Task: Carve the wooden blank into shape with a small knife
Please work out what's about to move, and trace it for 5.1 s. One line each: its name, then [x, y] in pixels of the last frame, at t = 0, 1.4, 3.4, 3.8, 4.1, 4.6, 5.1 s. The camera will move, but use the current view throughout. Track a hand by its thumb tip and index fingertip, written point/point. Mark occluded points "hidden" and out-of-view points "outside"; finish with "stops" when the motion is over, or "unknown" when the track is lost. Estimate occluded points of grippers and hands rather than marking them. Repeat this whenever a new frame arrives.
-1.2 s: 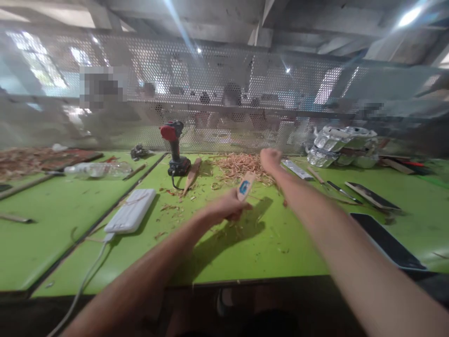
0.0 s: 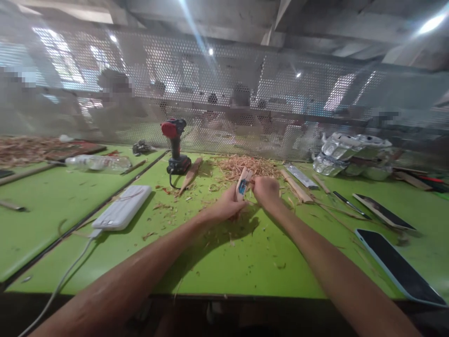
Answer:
wooden blank with blue sticker: [243, 184] [249, 200] [234, 184] [231, 179] [237, 184] [235, 186] [240, 193]
left hand: [249, 204]/[247, 191] [252, 215]/[239, 202] [247, 205]/[241, 197] [239, 194]/[234, 188] [246, 201]/[239, 193] [248, 203]/[235, 196] [251, 212]/[237, 205]
right hand: [253, 182]/[254, 185] [262, 163]/[263, 165] unknown

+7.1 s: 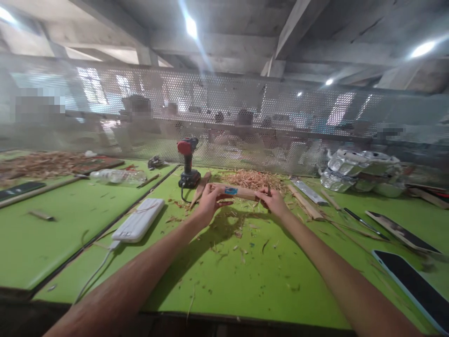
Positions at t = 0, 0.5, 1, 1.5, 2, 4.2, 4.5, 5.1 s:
wooden blank with blue sticker: [235, 192] [249, 204] [245, 198] [245, 198] [246, 200] [232, 185] [231, 185] [226, 184]
small carving knife: [269, 191] [273, 187] [267, 186] [262, 194] [260, 194] [241, 184] stops
left hand: [227, 187]/[220, 186] [247, 221]/[243, 217] unknown
right hand: [253, 191]/[256, 198] [259, 188]/[259, 189] [260, 187]/[258, 185] [254, 192]/[254, 193] [254, 195]/[257, 197] [247, 184]/[244, 186] [245, 179]/[243, 180] unknown

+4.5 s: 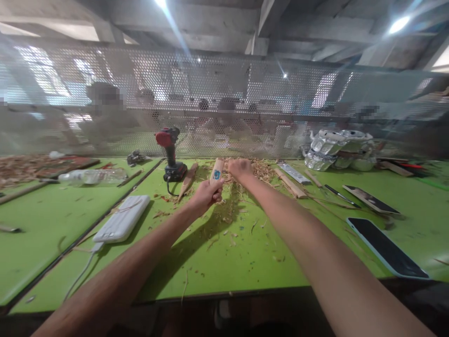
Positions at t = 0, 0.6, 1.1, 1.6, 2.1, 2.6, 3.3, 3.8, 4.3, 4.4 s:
wooden blank with blue sticker: [217, 173] [212, 172] [216, 179] [215, 177] [208, 176] [212, 178] [216, 180] [211, 177] [220, 179] [221, 180]
small carving knife: [227, 169] [228, 172] [230, 174] [231, 180] [223, 180] [227, 181] hidden hidden hidden [254, 164]
left hand: [229, 179]/[217, 187] [222, 182]/[215, 185] [228, 188]/[219, 187] [226, 187]/[219, 187] [225, 180]/[217, 185] [230, 185]/[219, 187] [229, 187]/[220, 191] [226, 182]/[216, 184] [240, 194]/[227, 191] [237, 192]/[225, 190]

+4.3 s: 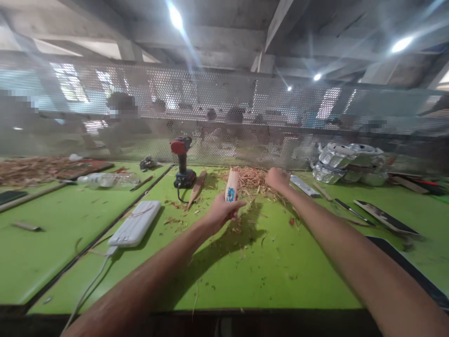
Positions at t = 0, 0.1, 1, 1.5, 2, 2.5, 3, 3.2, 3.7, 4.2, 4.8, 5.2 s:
wooden blank with blue sticker: [232, 189] [232, 190] [240, 190] [241, 191] [243, 190] [245, 189] [245, 191] [245, 191] [244, 188] [245, 187] [245, 185] [232, 185]
small carving knife: hidden [263, 175] [242, 198] [250, 194] [250, 194] [254, 192] [258, 190] [258, 190] [254, 190] [260, 187] [260, 185] [262, 184]
left hand: [251, 205]/[237, 201] [248, 203]/[236, 200] [245, 211]/[244, 199] [251, 211]/[245, 199] [256, 215]/[250, 202] [251, 216]/[250, 194] [257, 217]/[253, 199] [258, 217]/[254, 198] [257, 213]/[249, 189] unknown

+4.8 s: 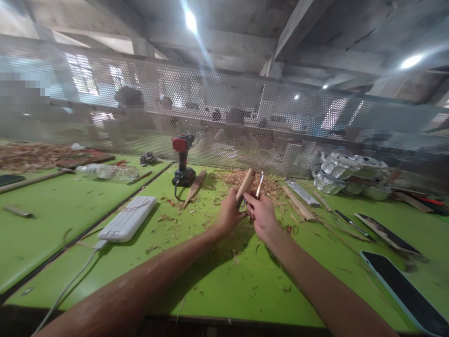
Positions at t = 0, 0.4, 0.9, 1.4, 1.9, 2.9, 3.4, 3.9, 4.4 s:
wooden blank with blue sticker: [243, 188] [230, 186] [233, 190] [232, 188] [234, 191] [237, 190] [223, 185] [227, 184] [250, 201]
small carving knife: [259, 189] [262, 188] [258, 194] [246, 198] [247, 196] [249, 194] [234, 183] [236, 180] hidden
left hand: [250, 212]/[242, 198] [246, 205]/[230, 194] [249, 203]/[237, 200] [249, 200]/[236, 198] [249, 200]/[239, 200] [250, 203]/[242, 201] [235, 191]/[227, 192] [241, 193]/[229, 192] [253, 206]/[242, 205]
right hand: [241, 192]/[249, 197] [246, 192]/[253, 196] [252, 189]/[253, 197] [244, 200]/[239, 202] [247, 196]/[242, 195] [252, 191]/[252, 196] [238, 176]/[239, 179] [242, 176]/[242, 176] unknown

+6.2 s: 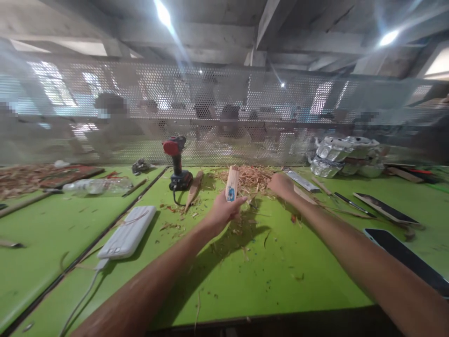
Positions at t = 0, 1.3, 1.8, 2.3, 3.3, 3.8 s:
left hand: [250, 196]/[236, 196] [258, 203]/[243, 197] [249, 197]/[238, 201] [240, 189]/[231, 198] [246, 199]/[238, 201] [235, 188]/[235, 202]

